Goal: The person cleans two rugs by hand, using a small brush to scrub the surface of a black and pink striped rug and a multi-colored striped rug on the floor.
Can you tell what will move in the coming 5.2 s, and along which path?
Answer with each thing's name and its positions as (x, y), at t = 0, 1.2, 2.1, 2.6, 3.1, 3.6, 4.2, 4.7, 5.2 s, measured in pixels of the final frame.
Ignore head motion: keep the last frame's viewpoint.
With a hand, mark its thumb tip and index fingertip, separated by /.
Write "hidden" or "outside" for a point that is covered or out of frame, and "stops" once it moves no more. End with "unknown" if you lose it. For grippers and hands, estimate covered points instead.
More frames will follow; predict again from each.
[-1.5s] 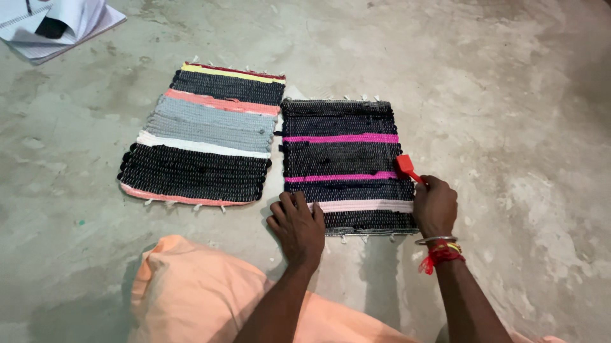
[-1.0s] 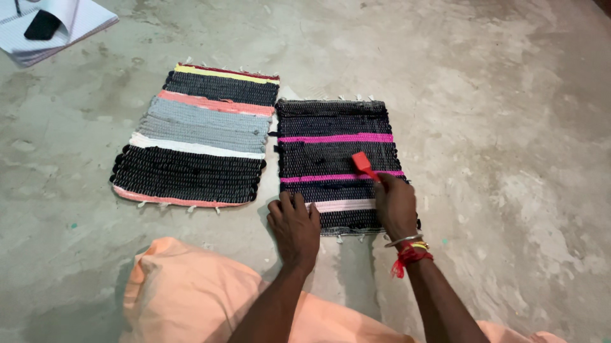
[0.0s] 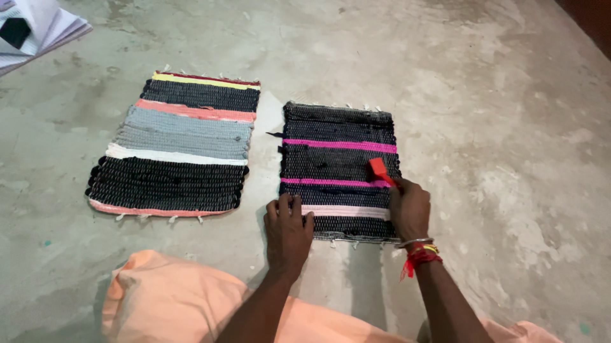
small red brush: (385, 176) (399, 190) (424, 204) (424, 217) (370, 197) (432, 197) (425, 198) (385, 187) (387, 179)
black and pink striped rug: (341, 170) (359, 173) (362, 174) (362, 178) (361, 179) stops
left hand: (311, 215)/(297, 198) (329, 230)/(316, 206) (329, 230)/(318, 207) (327, 235)/(321, 215) (325, 237)/(322, 218) stops
right hand: (392, 186)/(394, 180) (408, 202)/(409, 194) (431, 215)/(431, 208) (435, 231)/(435, 223) (383, 214)/(382, 202) (439, 212)/(441, 208) (434, 213)/(437, 207) (398, 206)/(400, 202) (399, 204)/(398, 196)

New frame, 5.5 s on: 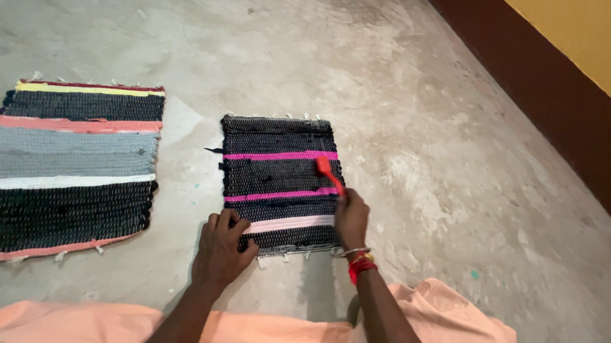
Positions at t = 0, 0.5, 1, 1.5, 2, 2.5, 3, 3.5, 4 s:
small red brush: (331, 177) (288, 179) (335, 171) (325, 169) (287, 176) (345, 174) (342, 180) (289, 188) (351, 186)
right hand: (343, 195)/(344, 187) (304, 200)/(304, 195) (341, 191)/(342, 190) (336, 186)/(340, 188) (299, 199)/(302, 201) (351, 195)/(353, 200) (349, 199)/(352, 205) (304, 211)/(309, 212) (353, 203)/(355, 208)

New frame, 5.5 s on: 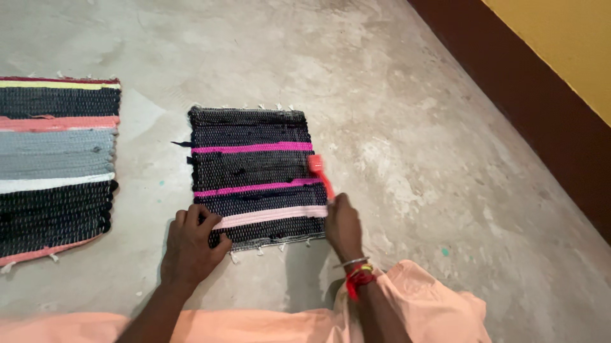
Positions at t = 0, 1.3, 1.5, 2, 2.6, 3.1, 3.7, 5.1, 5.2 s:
small red brush: (324, 179) (311, 181) (272, 192) (312, 184) (334, 188) (297, 197) (280, 211) stops
right hand: (330, 200)/(335, 202) (316, 196)/(317, 180) (284, 207)/(277, 191) (322, 195)/(320, 183) (341, 196)/(339, 186) (309, 208)/(305, 197) (296, 221)/(293, 213) (293, 227)/(291, 224) (294, 224)/(291, 222)

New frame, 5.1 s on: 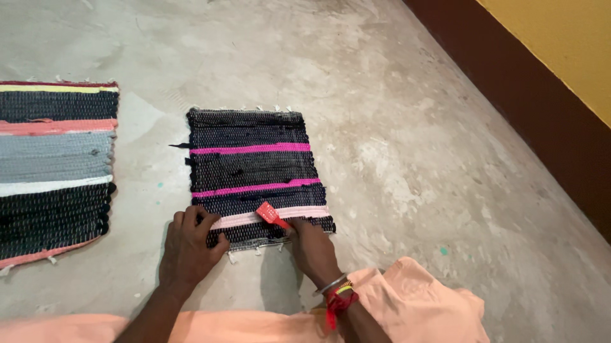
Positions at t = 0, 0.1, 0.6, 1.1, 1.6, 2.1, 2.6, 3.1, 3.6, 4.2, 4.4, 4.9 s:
small red brush: (276, 219) (277, 217) (297, 207) (278, 219) (341, 215) (325, 224) (283, 217) (338, 205) (323, 204) (296, 203) (331, 200) (289, 199)
right hand: (291, 229)/(289, 226) (292, 226)/(289, 224) (314, 216)/(307, 207) (294, 229)/(293, 222) (345, 221)/(347, 221) (335, 230)/(338, 227) (300, 227)/(297, 220) (345, 213)/(346, 210) (331, 208)/(333, 212) (310, 212)/(309, 206) (343, 208)/(343, 207) (304, 211)/(303, 202)

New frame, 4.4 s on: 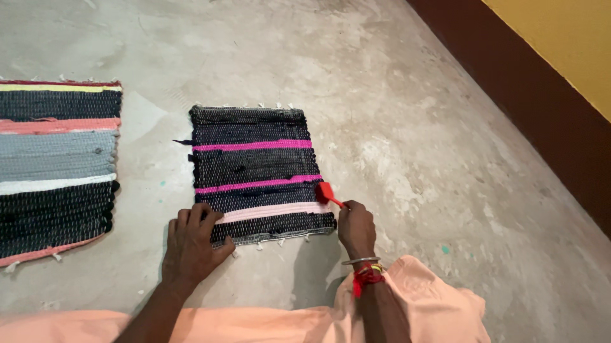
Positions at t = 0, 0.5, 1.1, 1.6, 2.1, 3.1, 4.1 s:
small red brush: (332, 198) (290, 197) (283, 194) (330, 184) (323, 187) (313, 174) (292, 182)
right hand: (344, 206)/(344, 205) (306, 209)/(305, 200) (298, 207)/(299, 202) (334, 194)/(336, 195) (333, 197)/(334, 201) (320, 196)/(317, 187) (305, 202)/(307, 198)

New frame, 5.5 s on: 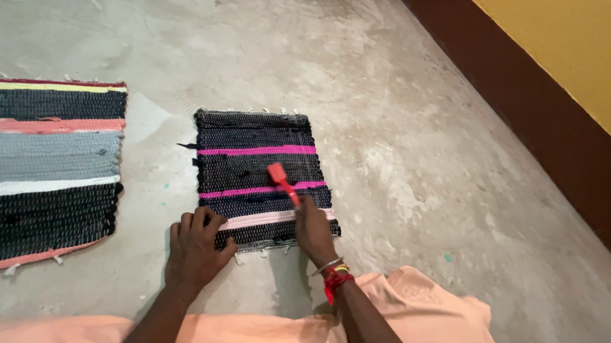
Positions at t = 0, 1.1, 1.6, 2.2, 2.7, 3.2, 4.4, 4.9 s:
small red brush: (285, 185) (336, 178) (293, 176) (276, 173) (329, 172) (285, 168) (294, 169) (296, 168)
right hand: (298, 208)/(300, 203) (345, 193)/(346, 192) (307, 195)/(307, 190) (289, 195)/(289, 191) (333, 188)/(334, 186) (295, 186)/(296, 184) (306, 192)/(306, 192) (305, 184)/(307, 184)

